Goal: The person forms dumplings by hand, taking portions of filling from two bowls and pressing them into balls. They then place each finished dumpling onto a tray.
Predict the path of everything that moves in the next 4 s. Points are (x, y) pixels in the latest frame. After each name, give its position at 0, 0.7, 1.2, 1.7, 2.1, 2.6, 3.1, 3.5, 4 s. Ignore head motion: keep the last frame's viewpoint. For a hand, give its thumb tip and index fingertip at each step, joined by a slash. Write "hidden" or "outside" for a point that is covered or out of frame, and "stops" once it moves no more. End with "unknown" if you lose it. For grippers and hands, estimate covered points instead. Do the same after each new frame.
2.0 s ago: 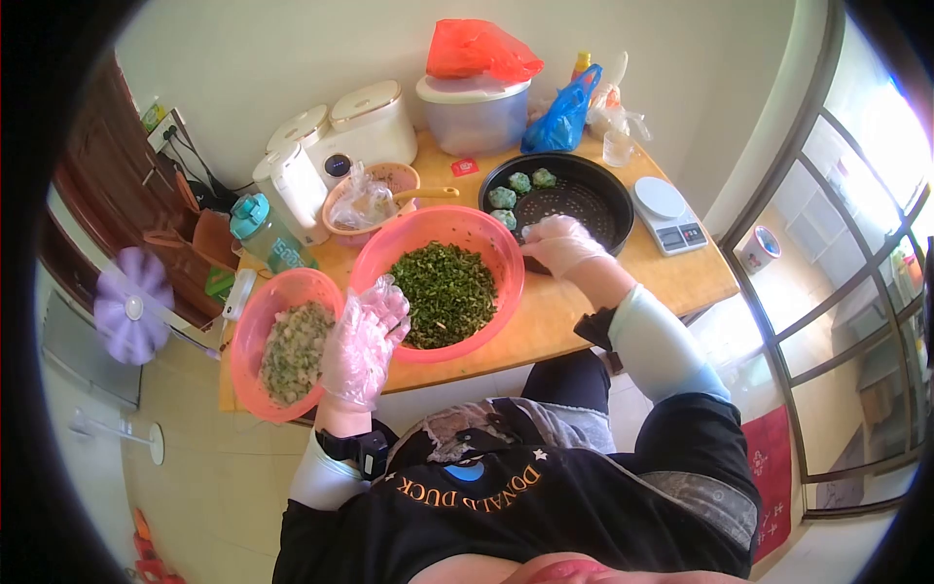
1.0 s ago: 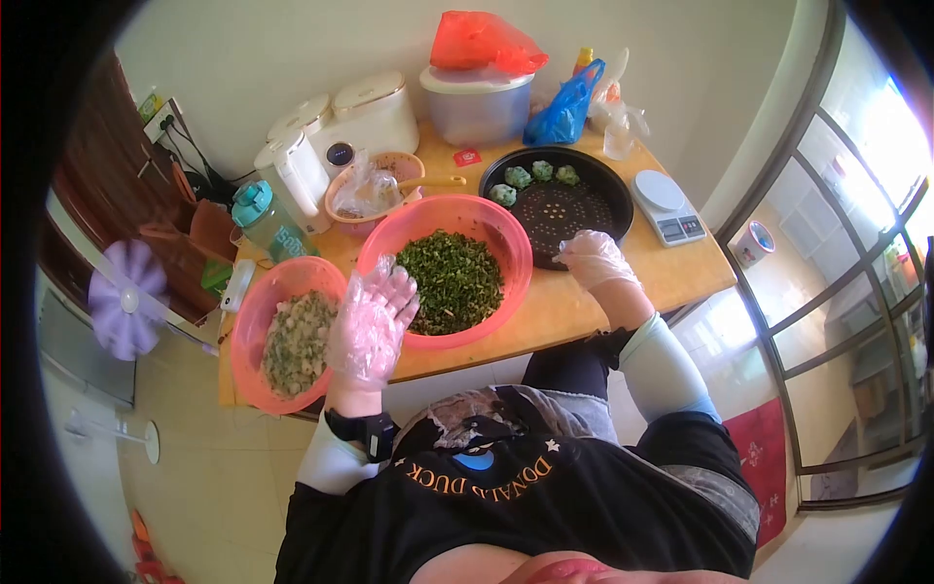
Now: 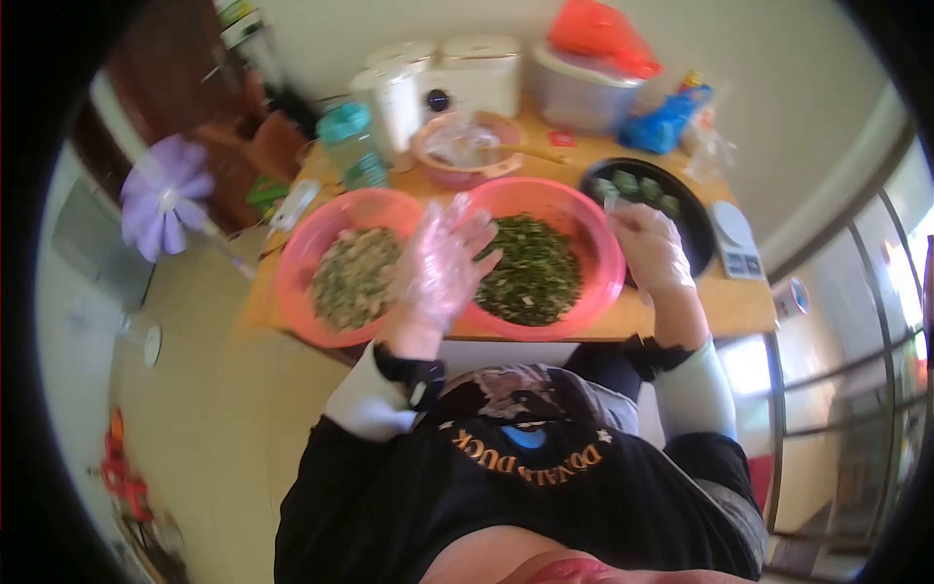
green and white dumpling ball: hidden hidden hidden hidden hidden (373, 279) (337, 232) (467, 248) (496, 256)
left hand: (434, 206)/(470, 206) (370, 306)/(389, 263) (366, 302)/(387, 284) (388, 310)/(391, 298) (360, 295)/(376, 284) (373, 291)/(376, 291) (319, 202)/(344, 204) (463, 221)/(477, 217) (493, 240)/(505, 235)
right hand: (604, 223)/(607, 220) (516, 304)/(531, 299) (515, 303)/(528, 293) (516, 301)/(527, 291) (514, 303)/(527, 294) (515, 303)/(528, 292) (513, 298)/(526, 286) (480, 279)/(479, 251) (491, 275)/(488, 263)

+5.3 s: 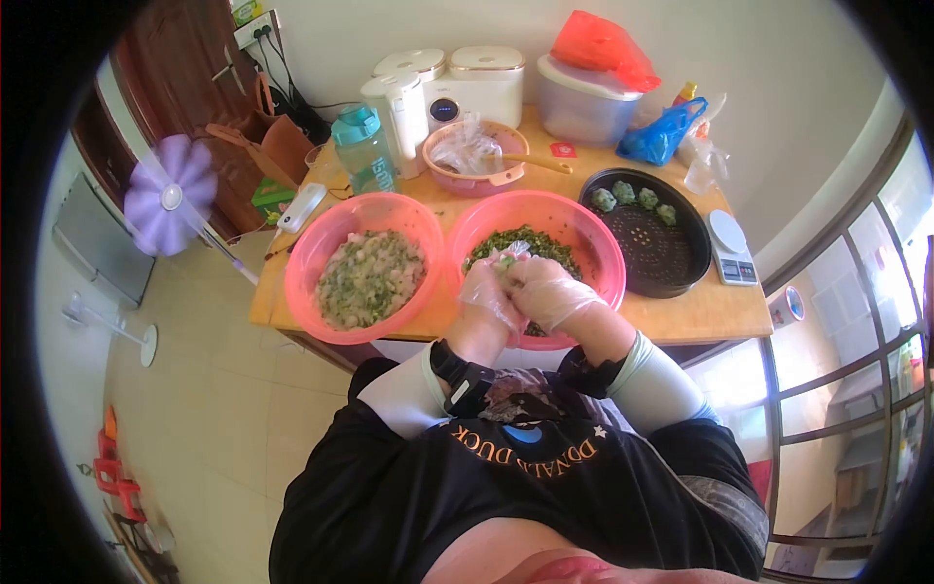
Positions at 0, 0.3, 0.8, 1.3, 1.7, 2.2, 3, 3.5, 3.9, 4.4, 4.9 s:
green and white dumpling ball: (505, 267) (503, 265) (498, 270) (513, 268) (519, 277) (522, 281) (518, 272) (515, 274) (505, 270) (475, 252) (301, 277)
left hand: (498, 252)/(510, 252) (471, 246)/(504, 247) (472, 246)/(507, 243) (498, 242)/(536, 256) (505, 245)/(542, 264) (507, 241)/(539, 264) (507, 231)/(539, 249) (512, 241)/(529, 236) (506, 248)/(520, 234) (471, 231)/(491, 218) (276, 265)/(283, 246)
right hand: (506, 286)/(503, 286) (505, 281)/(502, 277) (517, 273)/(513, 267) (524, 275)/(527, 272) (538, 292)/(537, 292) (533, 286)/(529, 285) (526, 273)/(524, 264) (531, 258)/(528, 250) (529, 270)/(507, 258) (494, 316)/(477, 265) (395, 271)/(385, 266)

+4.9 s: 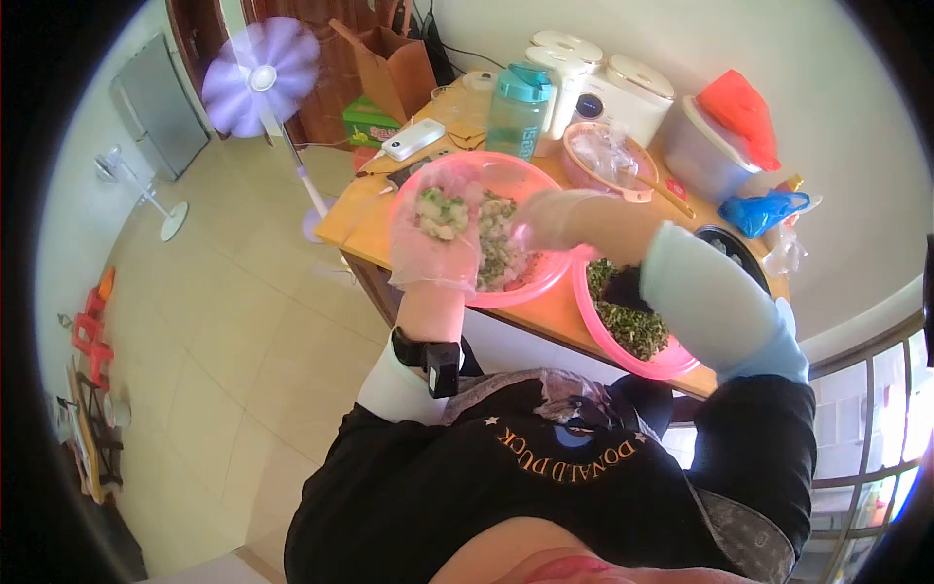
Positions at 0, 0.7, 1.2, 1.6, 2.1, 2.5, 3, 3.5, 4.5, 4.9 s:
green and white dumpling ball: (441, 213) (445, 224) (531, 247) (584, 264) (591, 269) (596, 268) (590, 257) (602, 269) (638, 272) (642, 275)
left hand: (415, 188)/(434, 172) (415, 203)/(436, 185) (504, 219)/(532, 199) (558, 230)/(598, 216) (573, 232)/(615, 219) (572, 232)/(615, 226) (565, 223)/(605, 219) (580, 234)/(617, 221) (623, 245)/(652, 235) (634, 245)/(655, 243)
right hand: (534, 246)/(521, 237) (498, 203)/(493, 193) (566, 253)/(550, 237) (600, 313)/(588, 257) (593, 343)/(601, 265) (602, 346)/(607, 262) (653, 269)/(653, 224) (638, 328)/(627, 315) (652, 278)/(651, 282) (650, 292)/(648, 285)

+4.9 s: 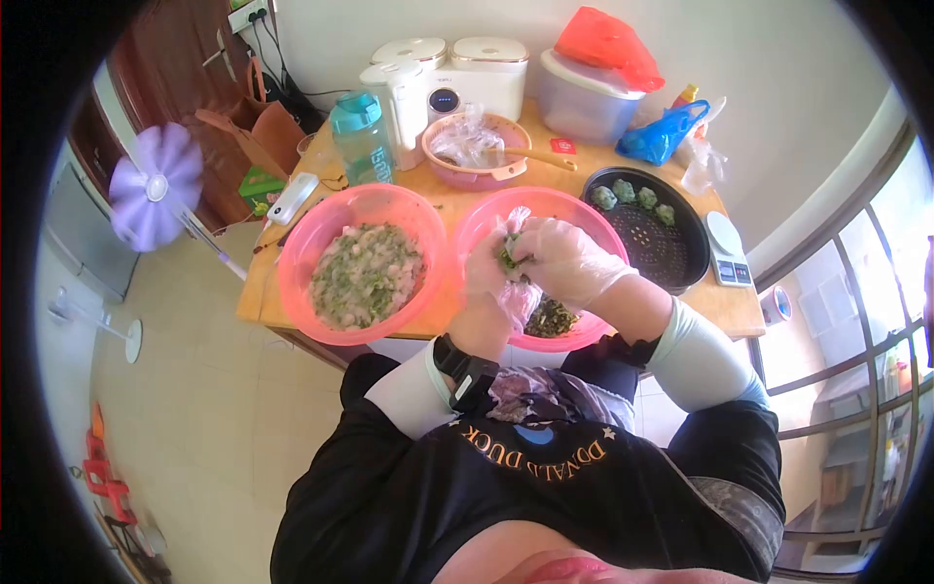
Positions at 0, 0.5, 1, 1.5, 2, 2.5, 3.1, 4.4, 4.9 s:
right hand: (521, 270)/(518, 263) (531, 265)/(522, 241) (537, 266)/(525, 255) (533, 264)/(529, 263) (525, 253)/(514, 240) (535, 254)/(530, 243) (521, 261)/(515, 249) (530, 252)/(523, 236) (533, 278)/(532, 243)

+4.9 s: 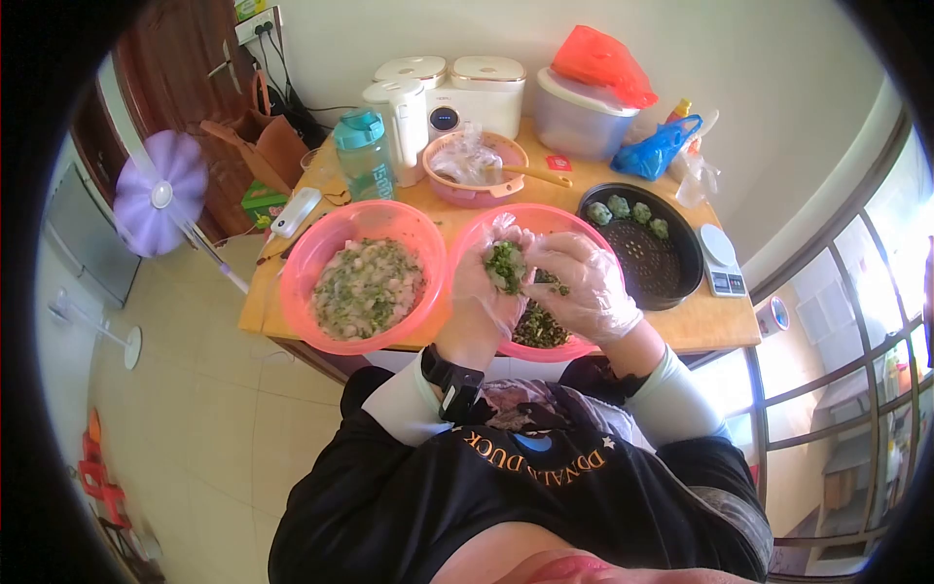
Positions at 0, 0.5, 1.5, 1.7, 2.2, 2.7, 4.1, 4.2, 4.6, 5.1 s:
green and white dumpling ball: (505, 266) (504, 262) hidden hidden hidden (562, 247) (550, 240) (521, 232) (531, 252) (565, 275)
left hand: (492, 230)/(511, 228) (497, 228)/(511, 244) (497, 228)/(521, 223) (514, 226)/(533, 225) (503, 228)/(528, 217) (523, 202)/(564, 213) (546, 215)/(557, 207) (501, 198)/(519, 195) (554, 245)/(557, 244) (582, 272)/(589, 264)
right hand: (529, 289)/(527, 256) (503, 282)/(510, 278) (504, 268)/(494, 240) (515, 254)/(503, 235) (522, 253)/(506, 225) (571, 218)/(552, 217) (604, 211)/(567, 198) (547, 220)/(517, 209) (566, 225)/(536, 220) (562, 240)/(552, 239)

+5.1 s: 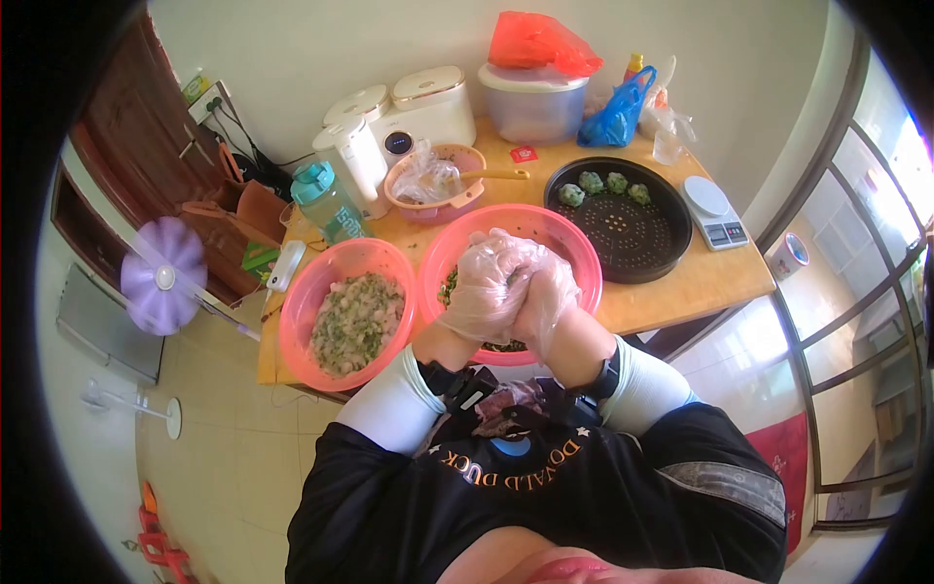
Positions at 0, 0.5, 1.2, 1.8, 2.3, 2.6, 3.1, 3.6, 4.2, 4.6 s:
green and white dumpling ball: (515, 276) (515, 257) (478, 277) (488, 293) (495, 273) (499, 261) (494, 292) (491, 279) (493, 273) (504, 273)
left hand: (529, 269)/(534, 259) (440, 237)/(459, 188) (449, 254)/(475, 236) (447, 251)/(491, 242) (444, 246)/(504, 242) (440, 238)/(503, 225) (480, 253)/(512, 244) (464, 254)/(486, 236) (448, 237)/(505, 222) (465, 245)/(515, 240)
right hand: (508, 240)/(496, 242) (536, 217)/(501, 218) (495, 246)/(487, 218) (465, 292)/(457, 280) (474, 258)/(474, 256) (495, 227)/(485, 239) (477, 297)/(469, 282) (496, 257)/(481, 244) (482, 280)/(463, 239) (519, 293)/(491, 277)

